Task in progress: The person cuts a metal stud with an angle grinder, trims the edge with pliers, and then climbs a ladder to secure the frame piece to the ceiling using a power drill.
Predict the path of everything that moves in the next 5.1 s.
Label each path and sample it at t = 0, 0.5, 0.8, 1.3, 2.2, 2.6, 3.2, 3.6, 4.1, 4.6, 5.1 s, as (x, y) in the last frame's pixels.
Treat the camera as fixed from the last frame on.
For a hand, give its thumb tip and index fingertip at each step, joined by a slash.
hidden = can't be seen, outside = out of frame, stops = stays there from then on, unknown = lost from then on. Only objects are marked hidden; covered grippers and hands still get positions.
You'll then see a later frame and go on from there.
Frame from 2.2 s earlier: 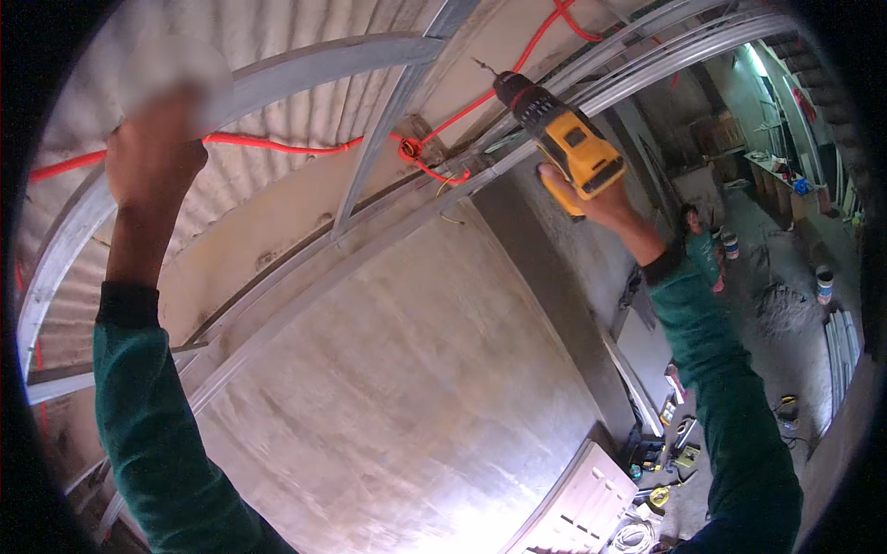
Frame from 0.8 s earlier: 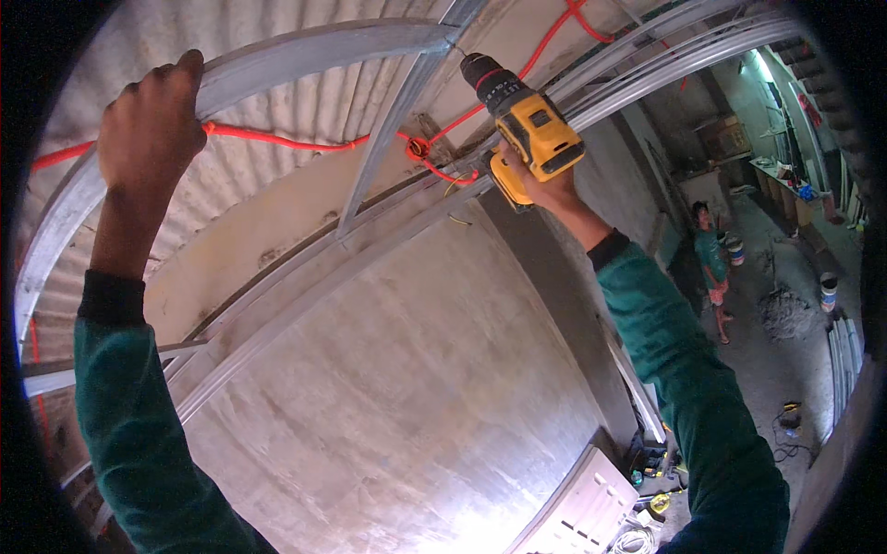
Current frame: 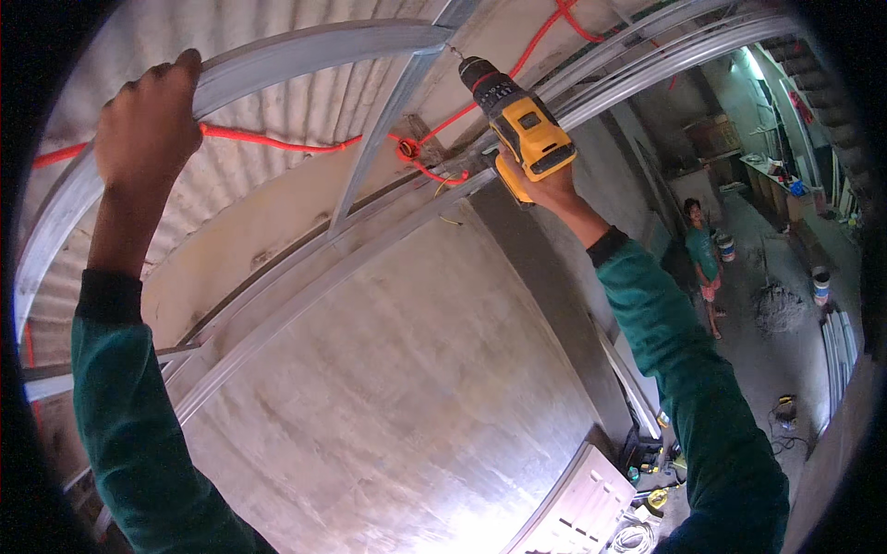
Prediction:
yellow and black cordless drill: (521, 125) (530, 112) (533, 110) (541, 101) (528, 108) (541, 111) (507, 123) (497, 130) (491, 128) (488, 128) (470, 145)
left hand: (167, 103)/(180, 72) (167, 98)/(180, 63) (170, 91)/(185, 56) (185, 70)/(201, 40) (165, 82)/(185, 41) (191, 88)/(207, 50) (172, 104)/(194, 55) (163, 110)/(180, 74) (164, 120)/(180, 73) (156, 114)/(176, 70) (143, 145)/(162, 93)
right hand: (500, 157)/(505, 138) (507, 146)/(511, 126) (513, 142)/(518, 124) (522, 132)/(528, 113) (507, 139)/(513, 123) (521, 139)/(524, 122) (494, 153)/(494, 137) (485, 161)/(491, 139) (480, 161)/(485, 138) (480, 162)/(479, 144) (461, 176)/(465, 154)

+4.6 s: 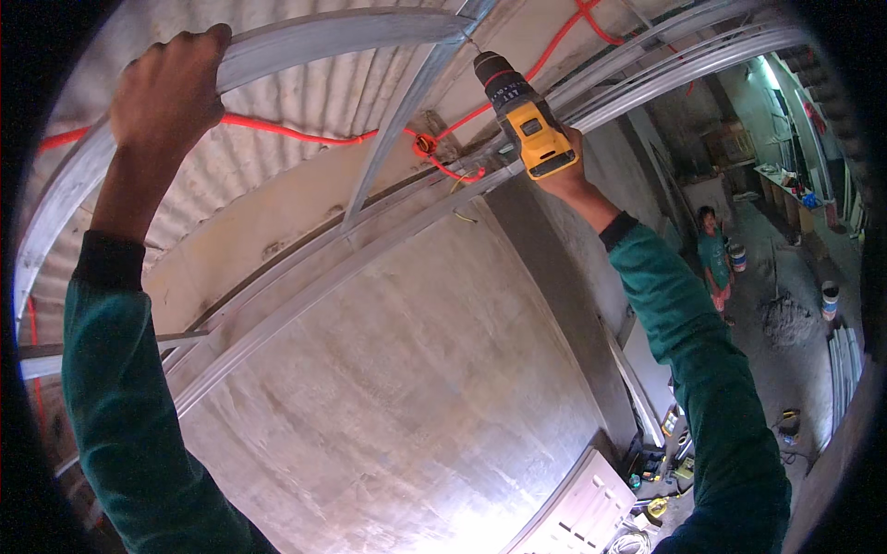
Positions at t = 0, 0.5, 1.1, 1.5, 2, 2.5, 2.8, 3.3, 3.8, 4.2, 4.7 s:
yellow and black cordless drill: (525, 122) (506, 137) (529, 128) (520, 128) (517, 126) (519, 127) (511, 129) stops
left hand: (188, 80)/(213, 37) (171, 111)/(196, 60) (179, 129)/(182, 99) (183, 97)/(203, 47) (182, 99)/(199, 43) (188, 109)/(189, 79) (177, 119)/(179, 91) (166, 107)/(188, 55) (174, 102)/(193, 49) (168, 105)/(190, 49) (183, 113)/(183, 85)
right hand: (516, 154)/(516, 137) (496, 168)/(502, 145) (514, 164)/(512, 148) (507, 160)/(514, 140) stops

